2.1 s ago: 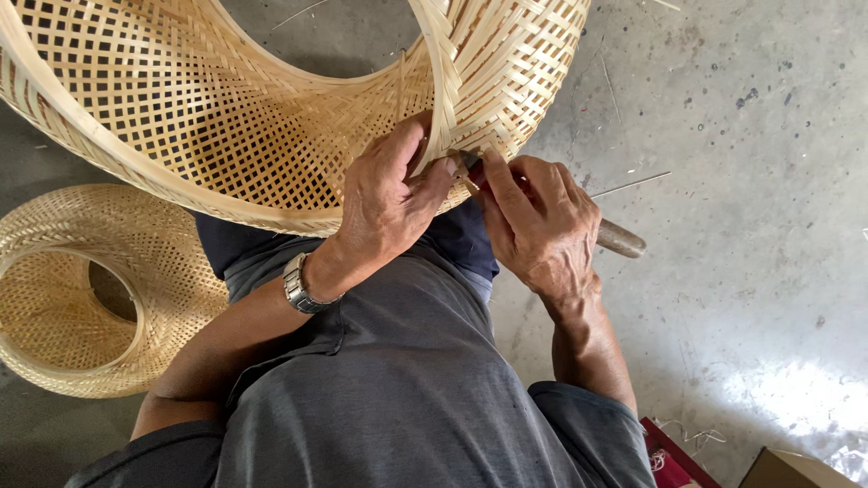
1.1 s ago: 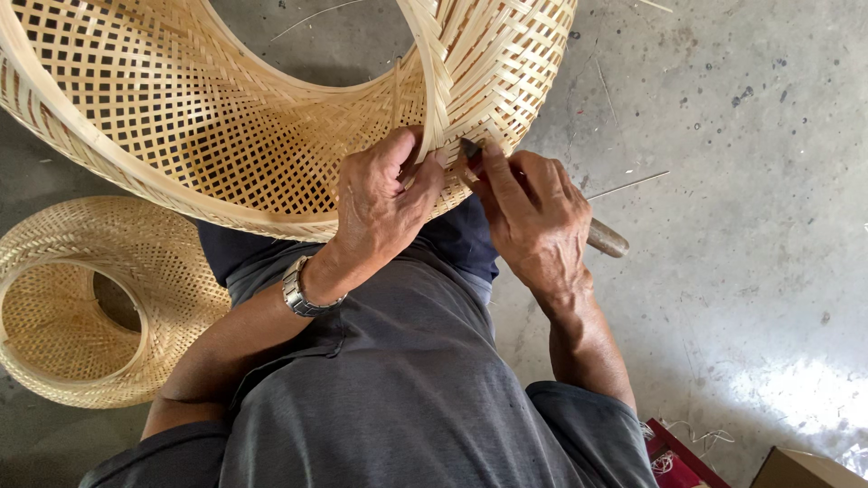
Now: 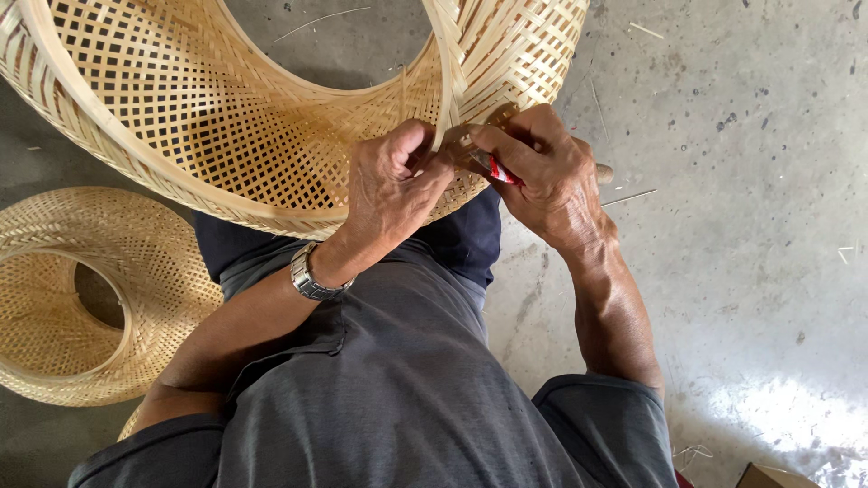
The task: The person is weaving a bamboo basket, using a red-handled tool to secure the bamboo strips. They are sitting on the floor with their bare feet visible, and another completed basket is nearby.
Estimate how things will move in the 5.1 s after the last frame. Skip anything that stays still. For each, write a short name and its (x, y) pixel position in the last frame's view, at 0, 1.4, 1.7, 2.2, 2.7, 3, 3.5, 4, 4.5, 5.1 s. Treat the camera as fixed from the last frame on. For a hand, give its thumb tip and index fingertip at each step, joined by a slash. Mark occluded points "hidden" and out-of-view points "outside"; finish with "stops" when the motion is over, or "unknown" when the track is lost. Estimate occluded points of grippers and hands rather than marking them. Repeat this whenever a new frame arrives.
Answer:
large woven bamboo basket: (296, 113) (299, 110) (299, 110) (300, 111) (299, 111) (300, 111) (312, 108) (310, 102) (308, 105) (304, 107)
knife with red-wrapped grip: (522, 171) (528, 170) (522, 172) (521, 174) (522, 175) (546, 196) (500, 230) (508, 218) (517, 210) (520, 205)
left hand: (455, 148)/(432, 164) (453, 154)/(435, 161) (450, 155)/(431, 162) (453, 156)/(438, 156) (448, 158)/(450, 145) (446, 154)/(452, 134) (454, 159)/(461, 118) (446, 167)/(462, 118) (436, 172)/(461, 120) (439, 173)/(461, 120)
right hand: (474, 166)/(477, 136) (477, 167)/(477, 137) (472, 160)/(472, 138) (474, 158)/(476, 139) (472, 165)/(467, 144) (521, 168)/(533, 145) (449, 225)/(484, 162) (449, 211)/(483, 149) (451, 199)/(469, 147) (468, 200)/(474, 146)

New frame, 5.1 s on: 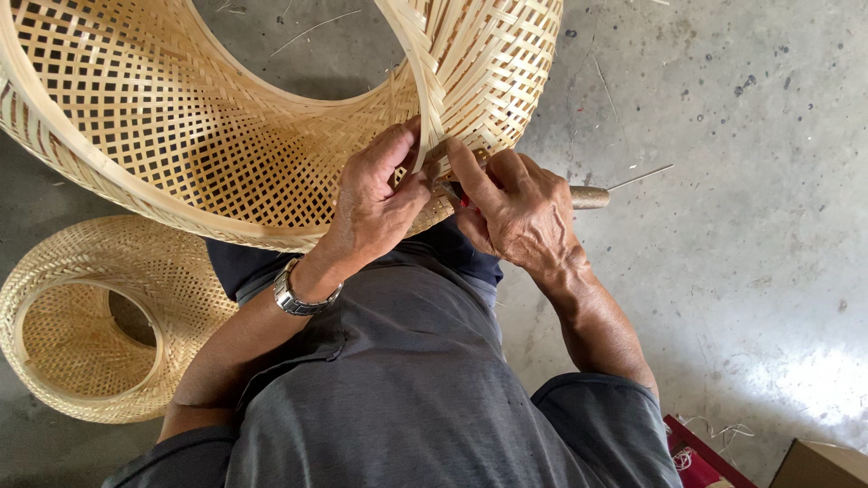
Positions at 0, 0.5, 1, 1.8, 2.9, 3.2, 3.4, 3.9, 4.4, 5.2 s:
large woven bamboo basket: (279, 118) (277, 113) (271, 108) (283, 98) (276, 95) stops
knife with red-wrapped grip: (513, 197) (496, 190) (498, 208) (525, 185) (515, 191) (520, 187) (521, 182) (560, 190) (564, 181) (622, 158)
left hand: (426, 171)/(441, 114) (423, 171)/(439, 122) (420, 170)/(432, 107) (436, 167)/(441, 133) (434, 166)/(441, 135) (434, 168)/(438, 148) (434, 165)/(437, 148) (442, 165)/(431, 157) stops
right hand: (461, 195)/(457, 140) (456, 189)/(448, 153) (462, 190)/(466, 157) (481, 152)/(514, 108) (470, 153)/(508, 113) (478, 145)/(507, 112) (490, 139)/(512, 108) (520, 158)/(526, 146) (522, 142)/(524, 143) (522, 118)/(541, 134)

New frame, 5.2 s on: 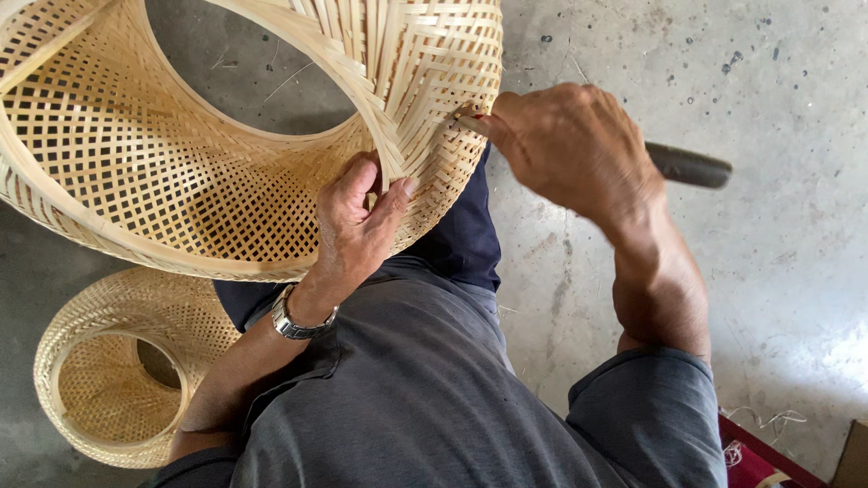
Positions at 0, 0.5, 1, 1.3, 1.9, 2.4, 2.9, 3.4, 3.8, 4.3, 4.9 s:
large woven bamboo basket: (245, 141) (247, 141) (258, 145) (262, 148) (251, 155) (245, 150) (230, 98) (223, 107) (223, 101) (219, 90) (224, 90)
knife with red-wrapped grip: (583, 146) (561, 167) (520, 210) (515, 207) (519, 205) (523, 181) (513, 179) (496, 188) (524, 183) (498, 165) (496, 167)
left hand: (412, 177)/(400, 177) (405, 183)/(379, 126) (366, 145)/(385, 119) (380, 139)/(390, 123) (399, 150)/(405, 132) (401, 166)/(412, 164) (390, 79)/(385, 13) (381, 116)/(367, 50) (393, 113)/(384, 91) (391, 124)/(380, 99) (392, 133)/(382, 109)
right hand: (479, 123)/(503, 134) (523, 140)/(524, 153) (499, 173)/(488, 169) (499, 173)/(489, 170) (505, 175)/(494, 176) (472, 209)/(521, 102) (440, 179)/(516, 77) (438, 182)/(485, 105) (512, 166)/(513, 120) (448, 123)/(464, 102) (443, 125)/(459, 102)

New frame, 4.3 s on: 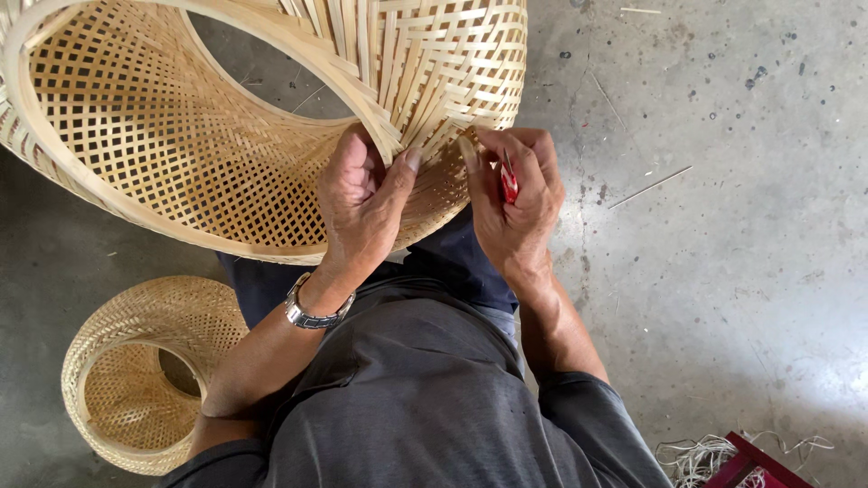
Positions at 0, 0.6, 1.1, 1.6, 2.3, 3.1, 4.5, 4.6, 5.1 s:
large woven bamboo basket: (260, 117) (264, 117) (264, 118) (260, 118) (260, 123) (264, 125) (269, 131) stops
knife with red-wrapped grip: (513, 191) (511, 193) (513, 180) (504, 202) (493, 198) (538, 189) (500, 211) (504, 211) (516, 217)
left hand: (413, 151)/(404, 129) (414, 159)/(405, 137) (415, 162)/(409, 145) (415, 161)/(407, 142) (414, 166)/(406, 153) (410, 161)/(404, 149) (408, 162)/(392, 122) (414, 158)/(403, 128) (419, 162)/(410, 136)
right hand: (466, 152)/(482, 132) (462, 153)/(478, 133) (461, 148)/(478, 142) (465, 152)/(476, 140) (465, 162)/(470, 140) (505, 147)/(513, 145) (477, 180)/(483, 161) (483, 191)/(483, 165) (483, 204)/(505, 140)

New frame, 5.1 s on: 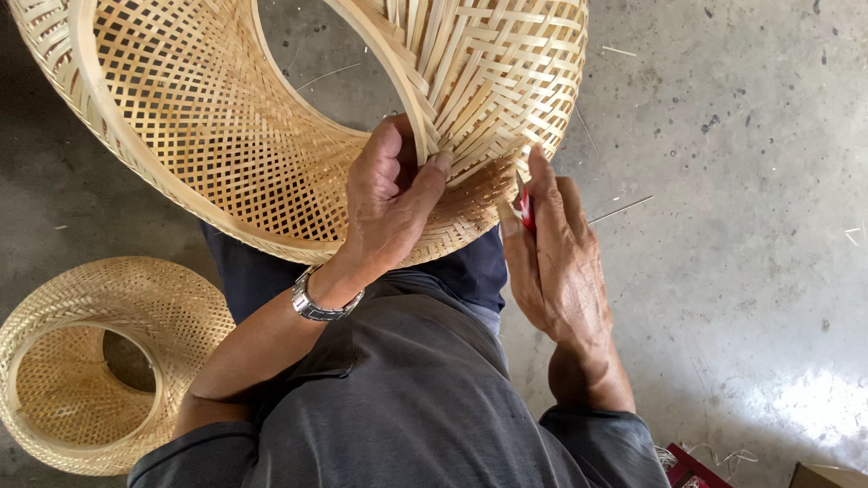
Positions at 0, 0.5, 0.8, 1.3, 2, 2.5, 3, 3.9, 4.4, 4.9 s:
large woven bamboo basket: (301, 113) (299, 117) (298, 116) (296, 118) (294, 117) (293, 117) (290, 118) (290, 118) (283, 116) (292, 115)
knife with red-wrapped grip: (538, 224) (581, 207) (567, 226) (565, 219) (547, 216) (552, 211) (559, 202) (559, 213) (551, 199) (564, 190)
left hand: (446, 159)/(442, 133) (456, 164)/(446, 119) (454, 158)/(444, 123) (457, 165)/(442, 142) (450, 151)/(439, 136) (446, 154)/(437, 141) (447, 155)/(436, 132) (450, 156)/(439, 116) (440, 159)/(440, 124) (451, 138)/(444, 149)
right hand: (507, 208)/(537, 148) (568, 197)/(591, 147) (522, 208)/(548, 177) (491, 201)/(511, 157) (482, 199)/(502, 156) (481, 193)/(499, 152) (483, 183)/(504, 137) (470, 195)/(486, 152) (480, 190)/(488, 149) (538, 158)/(571, 113)

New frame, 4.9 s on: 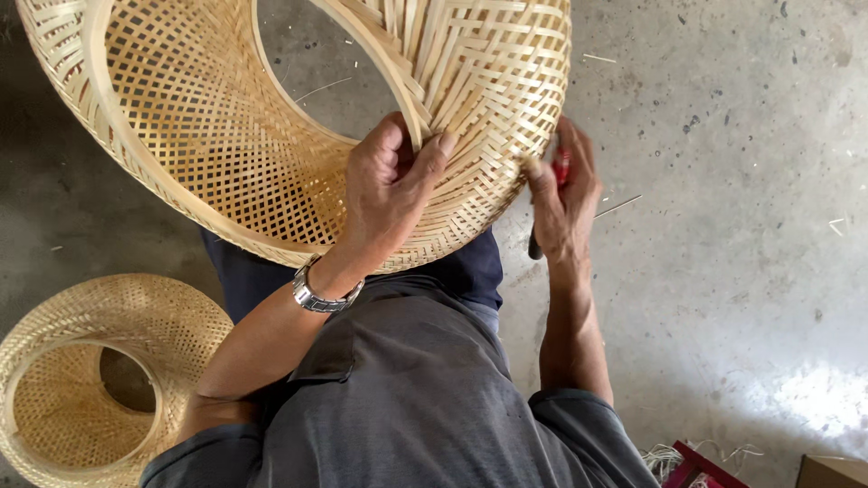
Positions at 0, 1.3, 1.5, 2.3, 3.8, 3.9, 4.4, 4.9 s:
large woven bamboo basket: (293, 119) (323, 127) (324, 127) (324, 119) (276, 118) (276, 118) (271, 101) (264, 94)
knife with red-wrapped grip: (556, 187) (554, 182) (554, 182) (552, 189) (536, 201) (535, 197) (533, 178) (573, 155)
left hand: (446, 137)/(439, 148) (443, 152)/(443, 122) (436, 162)/(438, 136) outside (427, 87)/(433, 73) (432, 91)/(435, 82) (438, 111)/(434, 86) (454, 137)/(454, 103)
right hand: (529, 156)/(560, 114) (526, 149)/(553, 110) (521, 148)/(554, 106) (520, 158)/(557, 117) (490, 174)/(532, 129) (487, 170)/(539, 120) (476, 169)/(558, 102) (519, 140)/(602, 68)

